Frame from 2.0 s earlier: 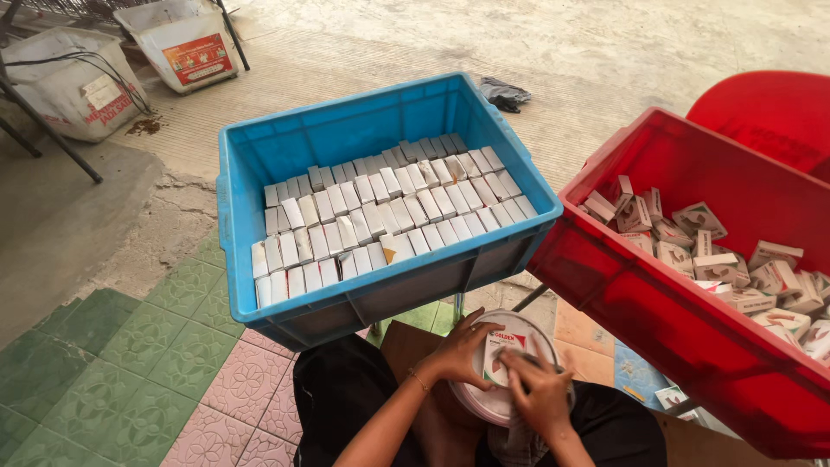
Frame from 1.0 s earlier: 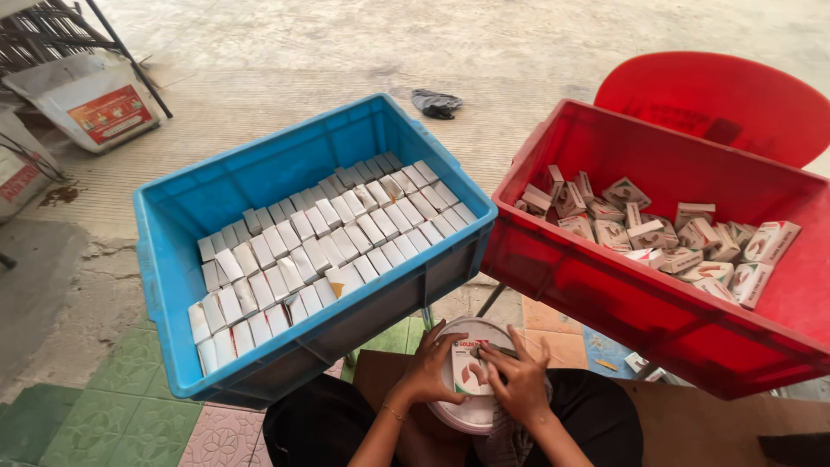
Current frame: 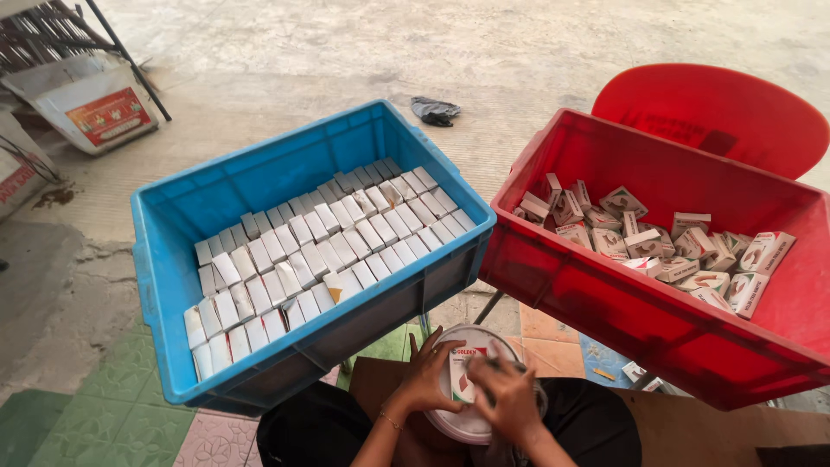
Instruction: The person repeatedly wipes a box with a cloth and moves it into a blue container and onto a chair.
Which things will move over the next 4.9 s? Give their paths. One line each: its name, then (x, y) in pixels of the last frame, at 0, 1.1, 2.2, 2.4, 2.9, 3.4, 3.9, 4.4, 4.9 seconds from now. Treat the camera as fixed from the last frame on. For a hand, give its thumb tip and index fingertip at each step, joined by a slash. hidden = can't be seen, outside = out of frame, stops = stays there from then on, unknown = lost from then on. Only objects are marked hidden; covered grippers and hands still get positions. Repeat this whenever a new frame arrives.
gray checkered cloth: (519, 413) (504, 430) (501, 432) (504, 427) (500, 423) (499, 433) (506, 414) (499, 430) (508, 426)
right hand: (477, 391)/(465, 370) (466, 406)/(452, 393) (479, 383)/(472, 366) (465, 401)/(453, 391) (470, 416)/(459, 397) (479, 386)/(471, 362) (451, 417)/(444, 385) (482, 383)/(473, 366) (462, 406)/(455, 376)

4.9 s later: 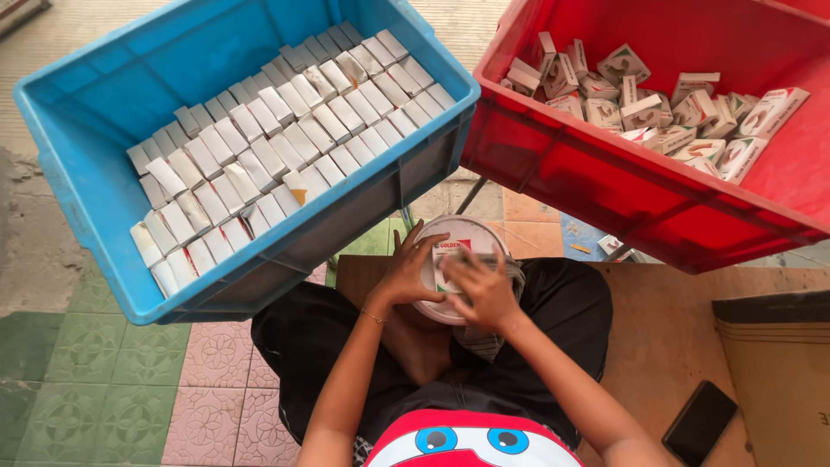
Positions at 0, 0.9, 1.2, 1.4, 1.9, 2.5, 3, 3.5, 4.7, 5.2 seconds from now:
left hand: (445, 301)/(448, 238) (447, 304)/(447, 233) (471, 312)/(471, 243) (471, 304)/(476, 235) (465, 289)/(455, 223) (462, 292)/(459, 227) (468, 291)/(461, 228) (469, 295)/(461, 228) (463, 292)/(461, 230) (464, 300)/(460, 233)
right hand: (447, 297)/(439, 268) (469, 306)/(461, 304) (497, 274)/(493, 270) (501, 263)/(499, 261) (469, 289)/(464, 260) (461, 304)/(451, 275) (452, 270)/(453, 270) (450, 301)/(439, 286) (455, 306)/(435, 286) (471, 276)/(449, 244)

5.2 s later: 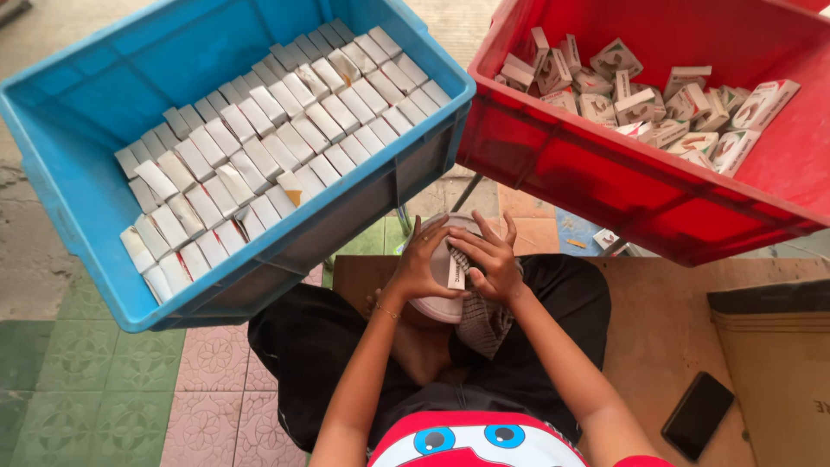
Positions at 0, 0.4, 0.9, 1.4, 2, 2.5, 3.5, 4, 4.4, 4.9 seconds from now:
left hand: (464, 297)/(459, 230) (461, 298)/(459, 231) (466, 298)/(458, 231) (458, 303)/(460, 230) (439, 296)/(437, 234) (451, 300)/(446, 234) stops
right hand: (471, 273)/(448, 241) (464, 304)/(443, 274) (471, 262)/(450, 238) (460, 274)/(445, 258) (438, 301)/(430, 282) (462, 257)/(452, 243) (440, 282)/(432, 267) (460, 270)/(451, 256) (456, 274)/(450, 249) (469, 305)/(453, 275)

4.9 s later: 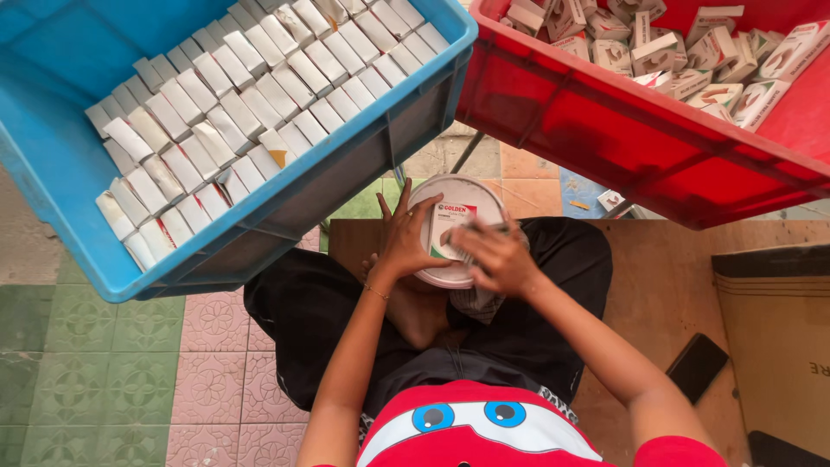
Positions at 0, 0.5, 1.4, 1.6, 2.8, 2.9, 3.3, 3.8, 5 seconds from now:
small white and red Golden carton: (451, 232) (452, 230) (451, 232) (451, 232) (469, 222) (475, 220) (456, 230) (439, 231) (432, 234)
gray checkered cloth: (485, 276) (490, 267) (491, 275) (488, 276) (504, 277) (504, 276) (489, 284) (477, 278) (480, 268)
left hand: (451, 265)/(441, 199) (448, 263)/(439, 199) (450, 265)/(439, 199) (448, 263)/(438, 200) (489, 252)/(479, 189) (490, 259)/(477, 182) (460, 268)/(449, 198) (441, 269)/(431, 202) (426, 274)/(414, 206)
right hand: (467, 271)/(450, 240) (442, 281)/(426, 245) (458, 244)/(441, 226) (453, 241)/(441, 214) (521, 226)/(519, 216) (524, 224)/(522, 213) (478, 246)/(472, 239) (456, 276)/(429, 264) (430, 287)/(424, 247)

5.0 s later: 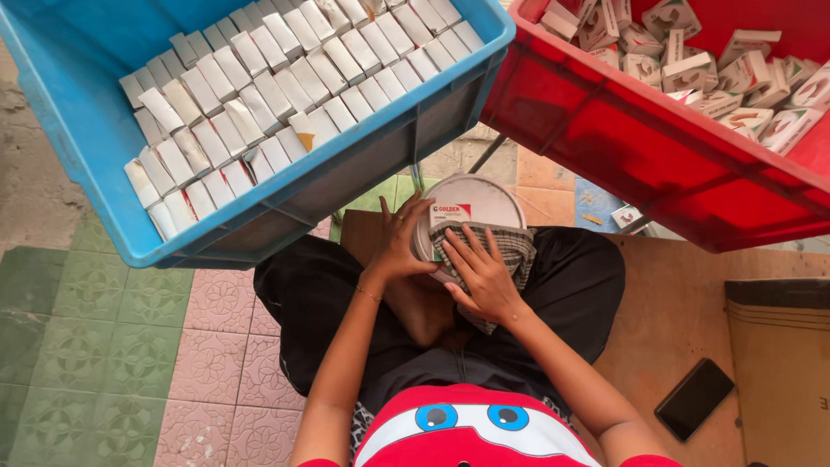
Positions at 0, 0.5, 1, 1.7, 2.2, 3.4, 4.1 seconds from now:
small white and red Golden carton: (450, 231) (462, 229) (461, 227) (462, 229) (462, 230) (456, 220) (138, 138)
gray checkered cloth: (497, 269) (497, 266) (487, 269) (488, 270) (494, 268) (498, 250) (498, 250)
left hand: (441, 270)/(435, 202) (459, 265)/(448, 200) (453, 261)/(448, 199) (455, 261)/(448, 199) (458, 261)/(448, 200) (464, 239)/(440, 200) (257, 220)/(118, 184)
right hand: (445, 283)/(442, 243) (470, 236)/(469, 205) (451, 265)/(446, 240) (465, 247)/(453, 238) (457, 242)/(460, 206) (466, 235)/(478, 214) (193, 158)/(175, 86)

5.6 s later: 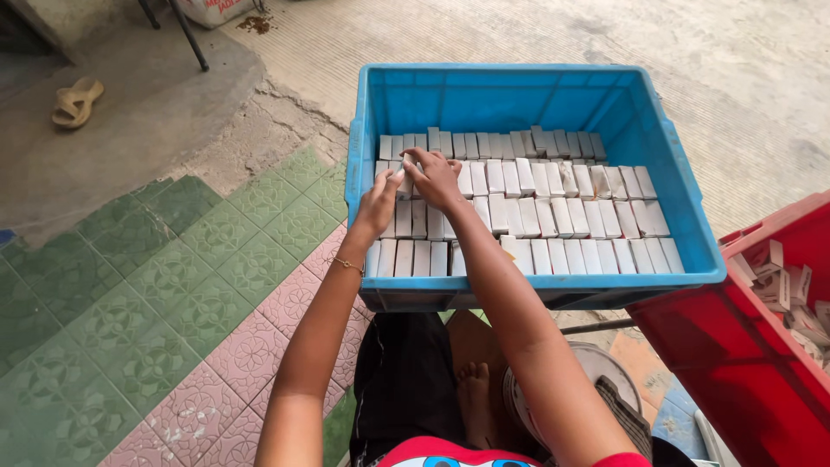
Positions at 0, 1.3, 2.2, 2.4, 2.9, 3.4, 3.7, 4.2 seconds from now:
left hand: (403, 169)/(391, 168) (429, 167)/(393, 156) outside/(827, 273) outside outside outside outside outside
right hand: (403, 161)/(402, 152) (419, 174)/(421, 167) outside outside outside outside outside outside

